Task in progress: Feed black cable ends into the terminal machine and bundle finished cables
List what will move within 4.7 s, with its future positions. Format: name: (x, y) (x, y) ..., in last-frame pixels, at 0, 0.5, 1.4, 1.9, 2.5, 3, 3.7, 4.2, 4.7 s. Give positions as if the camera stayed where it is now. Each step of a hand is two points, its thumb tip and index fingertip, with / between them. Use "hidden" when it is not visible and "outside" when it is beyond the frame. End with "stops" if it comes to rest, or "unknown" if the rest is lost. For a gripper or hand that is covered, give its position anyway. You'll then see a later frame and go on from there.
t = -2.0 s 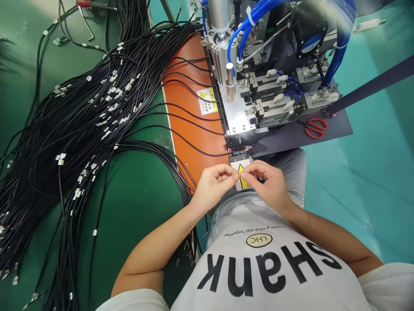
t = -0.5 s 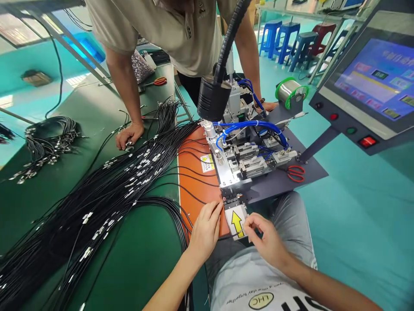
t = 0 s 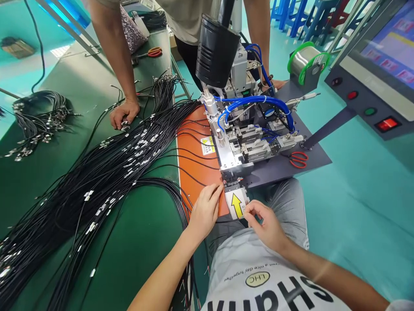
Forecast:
black cable with stripped end: (186, 201) (186, 198) (187, 194) (189, 193) (190, 193) (190, 193) (195, 195) (196, 190) (194, 190)
left hand: (217, 200)/(225, 185) (218, 195)/(223, 180) (220, 192)/(223, 190) (216, 185)/(225, 179) (217, 185)/(225, 179) (217, 185)/(225, 178) (231, 188)/(235, 181) (236, 183)/(233, 186) (233, 181)/(231, 185)
right hand: (246, 213)/(247, 220) (246, 213)/(247, 220) (243, 179)/(245, 184) (237, 173)/(240, 177) (237, 173)/(240, 177) (238, 174)/(239, 177) (240, 180)/(240, 182) (237, 188)/(237, 188) (235, 186)/(234, 185)

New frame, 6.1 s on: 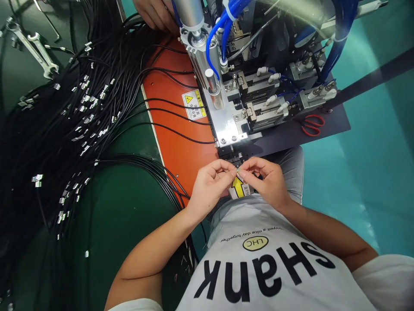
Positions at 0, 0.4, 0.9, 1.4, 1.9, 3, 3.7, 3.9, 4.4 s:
black cable with stripped end: (180, 187) (180, 187) (182, 190) (182, 182) stops
left hand: (240, 171)/(235, 174) (241, 171)/(235, 174) (242, 175)/(237, 175) (221, 165)/(231, 157) (221, 163)/(231, 156) (223, 164)/(231, 157) stops
right hand: (240, 173)/(240, 173) (242, 172)/(241, 171) (245, 171)/(246, 175) (242, 152)/(245, 155) stops

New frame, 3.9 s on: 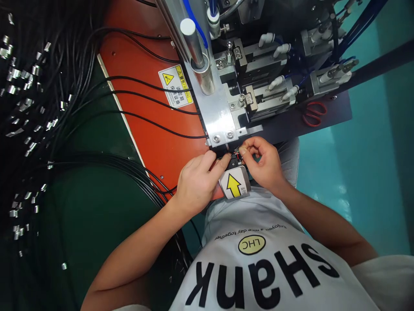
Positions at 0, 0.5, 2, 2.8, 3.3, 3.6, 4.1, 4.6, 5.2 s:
black cable with stripped end: (168, 190) (166, 192) (168, 191) (168, 192) (168, 193) (166, 194) (177, 183) (169, 168) (162, 164)
left hand: (219, 168)/(230, 156) (219, 168)/(229, 156) (220, 168)/(230, 156) (220, 168)/(230, 157) (219, 169)/(230, 157) (218, 167)/(224, 161) (216, 189)/(214, 165) (205, 186)/(214, 166) (198, 176)/(203, 154)
right hand: (240, 150)/(242, 152) (241, 149)/(242, 153) (241, 148)/(242, 151) (243, 153)/(243, 156) (245, 152)/(241, 150) (238, 148)/(242, 154) (239, 151)/(242, 155) (241, 152)/(243, 156) (264, 160)/(257, 160)

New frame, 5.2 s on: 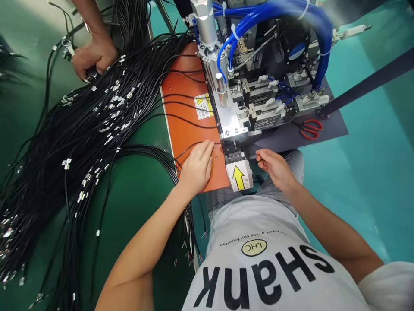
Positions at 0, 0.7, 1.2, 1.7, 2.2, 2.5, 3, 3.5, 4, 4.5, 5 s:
black cable with stripped end: (187, 150) (189, 152) (193, 120) (186, 107) stops
black cable with stripped end: hidden hidden hidden (187, 190) (171, 150) (178, 156) (187, 152) (187, 151) (186, 149) stops
left hand: (211, 158)/(216, 142) (167, 150)/(170, 152) (175, 119)/(175, 122) (186, 183)/(186, 186) (217, 178)/(222, 174) (223, 176)/(226, 170) (235, 171)/(239, 170) (234, 168)/(239, 165) (235, 166)/(240, 161) (241, 162)/(239, 160) (241, 159)/(238, 162)
right hand: (260, 150)/(256, 153) (273, 157)/(269, 158) (270, 158)/(266, 159) (262, 161)/(260, 165) (253, 166)/(250, 168) (227, 182)/(227, 164) (253, 153)/(254, 157) (240, 164)/(243, 164) (239, 163)/(242, 165) (239, 163)/(241, 166) (242, 161)/(241, 160)

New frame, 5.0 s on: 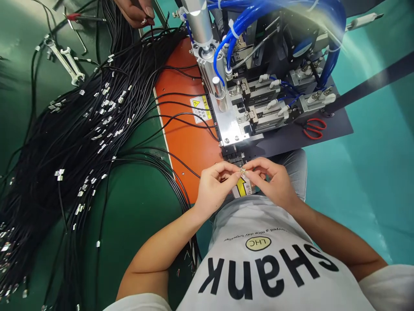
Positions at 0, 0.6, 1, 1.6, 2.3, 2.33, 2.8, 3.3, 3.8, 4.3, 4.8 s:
black cable with stripped end: (183, 163) (184, 164) (185, 163) (183, 154) stops
left hand: (243, 173)/(240, 175) (244, 173)/(241, 175) (245, 174)/(242, 174) (225, 163)/(235, 157) (226, 161)/(234, 155) (226, 160)/(234, 155) (227, 161)/(234, 154) (227, 161)/(235, 155) (227, 162)/(236, 155) (227, 161)/(237, 155) (228, 161)/(234, 157)
right hand: (245, 173)/(243, 171) (245, 171)/(243, 172) (247, 168)/(246, 172) (244, 151)/(246, 155) (243, 150)/(246, 154) (243, 150)/(246, 154) (244, 151)/(246, 154) (247, 147)/(247, 152) (243, 149)/(245, 153) (247, 154)/(246, 154) (251, 155)/(246, 147)

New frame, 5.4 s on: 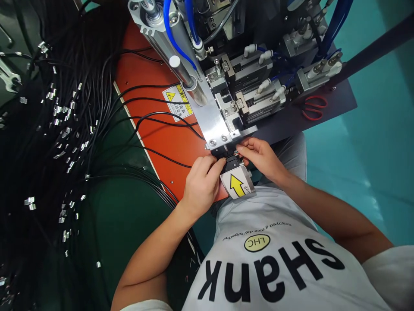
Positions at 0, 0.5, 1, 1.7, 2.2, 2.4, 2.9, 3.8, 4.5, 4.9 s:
black cable with stripped end: (169, 158) (169, 158) (170, 159) (170, 139) stops
black cable with stripped end: hidden hidden hidden (141, 210) (190, 241) (147, 195) (161, 188) (162, 196) (162, 192) (164, 191)
left hand: (218, 170)/(228, 160) (210, 183)/(214, 166) (209, 187)/(212, 167) (178, 231)/(180, 230) (176, 245)/(182, 238) (221, 226)/(218, 218) (231, 195)/(232, 192) (238, 193)/(238, 184) (232, 185)/(232, 183) (232, 181)/(231, 179)
right hand: (236, 147)/(239, 153) (235, 147)/(240, 154) (263, 144)/(254, 155) (281, 163)/(273, 166) (286, 168)/(277, 173) (272, 179)/(267, 181) (239, 191)/(239, 195) (233, 190)/(238, 187) (232, 188)/(239, 187) (233, 184)/(238, 184)

